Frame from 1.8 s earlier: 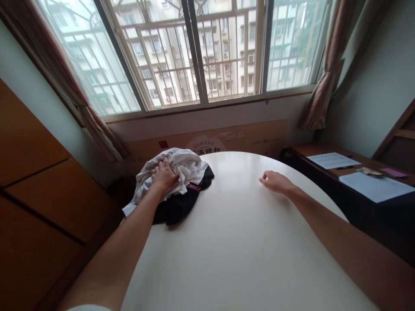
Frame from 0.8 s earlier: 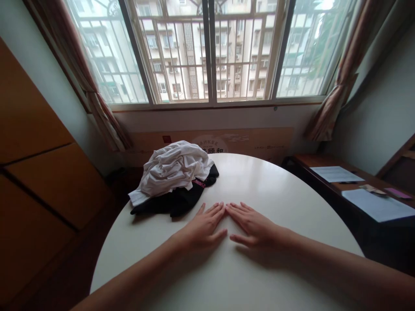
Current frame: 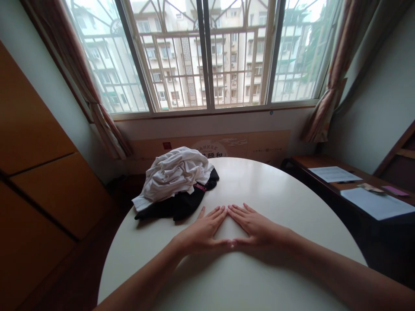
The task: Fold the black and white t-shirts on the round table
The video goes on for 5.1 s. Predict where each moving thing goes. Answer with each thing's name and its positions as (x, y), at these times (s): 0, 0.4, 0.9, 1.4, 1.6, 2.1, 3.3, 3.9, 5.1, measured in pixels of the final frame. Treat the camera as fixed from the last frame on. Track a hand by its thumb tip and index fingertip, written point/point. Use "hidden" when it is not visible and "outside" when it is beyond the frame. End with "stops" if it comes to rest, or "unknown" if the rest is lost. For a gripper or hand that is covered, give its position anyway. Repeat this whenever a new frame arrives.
white t-shirt: (175, 174) (175, 174) (175, 174) (175, 174) (175, 174) (175, 174) (175, 174) (198, 163) (219, 202)
right hand: (231, 247)/(224, 212) (231, 246)/(224, 212) (230, 246)/(224, 212) (230, 245)/(225, 211) (230, 245)/(225, 211) (230, 246)/(226, 211) (243, 204)/(254, 214) (240, 207)/(239, 199) (277, 173)/(283, 177)

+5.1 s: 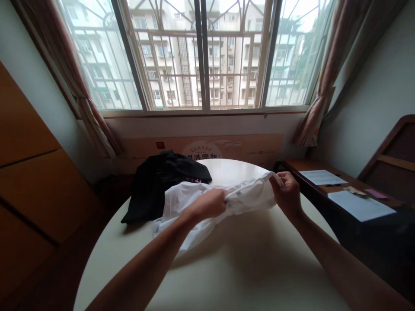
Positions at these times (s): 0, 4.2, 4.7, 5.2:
white t-shirt: (211, 206) (201, 199) (202, 198) (201, 193)
left hand: (221, 208)/(228, 208) (150, 164)/(150, 162) (168, 168)/(165, 170) (186, 188)/(188, 189)
right hand: (268, 176)/(275, 181) (284, 179)/(286, 175) (249, 199)/(248, 196) (250, 190)/(248, 193)

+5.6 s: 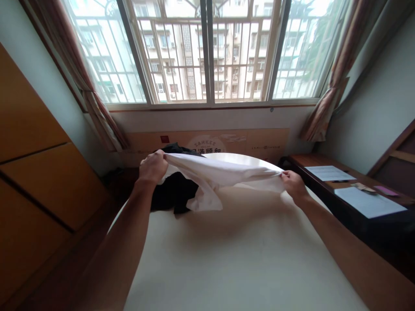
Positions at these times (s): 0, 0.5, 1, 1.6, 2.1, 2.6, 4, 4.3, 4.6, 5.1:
white t-shirt: (214, 175) (216, 180) (221, 182) (220, 194) (230, 219) (228, 223) (225, 216) (224, 217) (216, 215) (219, 214)
left hand: (164, 160)/(165, 158) (219, 221)/(223, 203) (217, 192)/(215, 189) (224, 169)/(215, 179) (218, 198)/(213, 201) (190, 172)/(195, 166) (176, 162)/(177, 156) (169, 146)/(170, 146) (169, 142)/(166, 139) (168, 158)/(158, 160)
right hand: (280, 174)/(280, 175) (241, 222)/(236, 208) (245, 191)/(239, 188) (244, 196)/(242, 200) (255, 193)/(261, 203) (246, 217)/(239, 198) (232, 170)/(233, 165) (229, 169)/(233, 164) (228, 168)/(235, 160) (235, 169)/(240, 161)

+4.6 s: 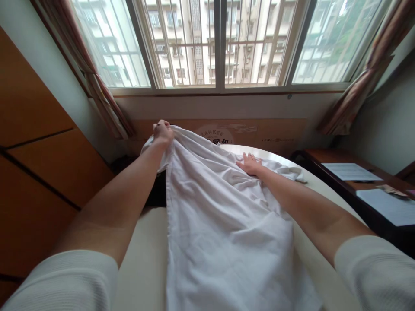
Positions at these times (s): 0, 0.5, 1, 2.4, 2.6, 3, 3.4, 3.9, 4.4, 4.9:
white t-shirt: (222, 212) (224, 210) (225, 207) (232, 206) (235, 219) (230, 218) (232, 215) (230, 214) stops
left hand: (172, 129)/(169, 126) (170, 148)/(160, 150) (314, 308)/(299, 298) outside (243, 198)/(241, 191) (221, 185)/(218, 175) (223, 188)/(218, 175) (300, 279)/(283, 224) (303, 289)/(287, 229) (320, 303)/(300, 262)
right hand: (236, 161)/(244, 153) (245, 162)/(250, 154) (258, 168)/(260, 161) (263, 162)/(257, 156) (249, 163)/(249, 160) (233, 175)/(239, 166) (236, 169)/(238, 161) (235, 168)/(237, 160) (242, 166)/(242, 167) (250, 198)/(246, 185)

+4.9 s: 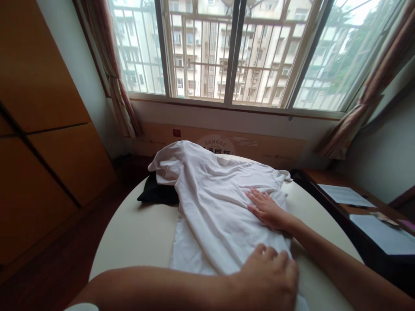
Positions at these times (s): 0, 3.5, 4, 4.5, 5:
white t-shirt: (227, 216) (232, 223) stops
right hand: (248, 205)/(245, 193) outside (334, 296)/(326, 298) (351, 291)/(313, 277) (277, 216)/(273, 202)

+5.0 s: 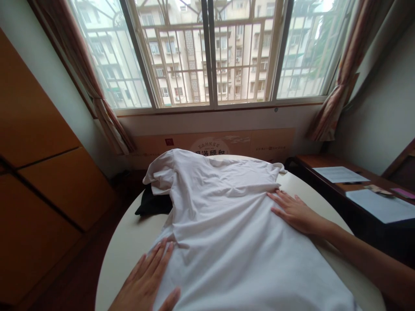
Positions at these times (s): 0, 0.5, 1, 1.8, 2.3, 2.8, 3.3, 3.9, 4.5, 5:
left hand: (172, 287)/(174, 247) (176, 234)/(180, 213) unknown
right hand: (271, 207)/(267, 194) (249, 194)/(249, 182) (244, 190)/(250, 180) (245, 189)/(251, 179) (268, 178)/(274, 175) unknown

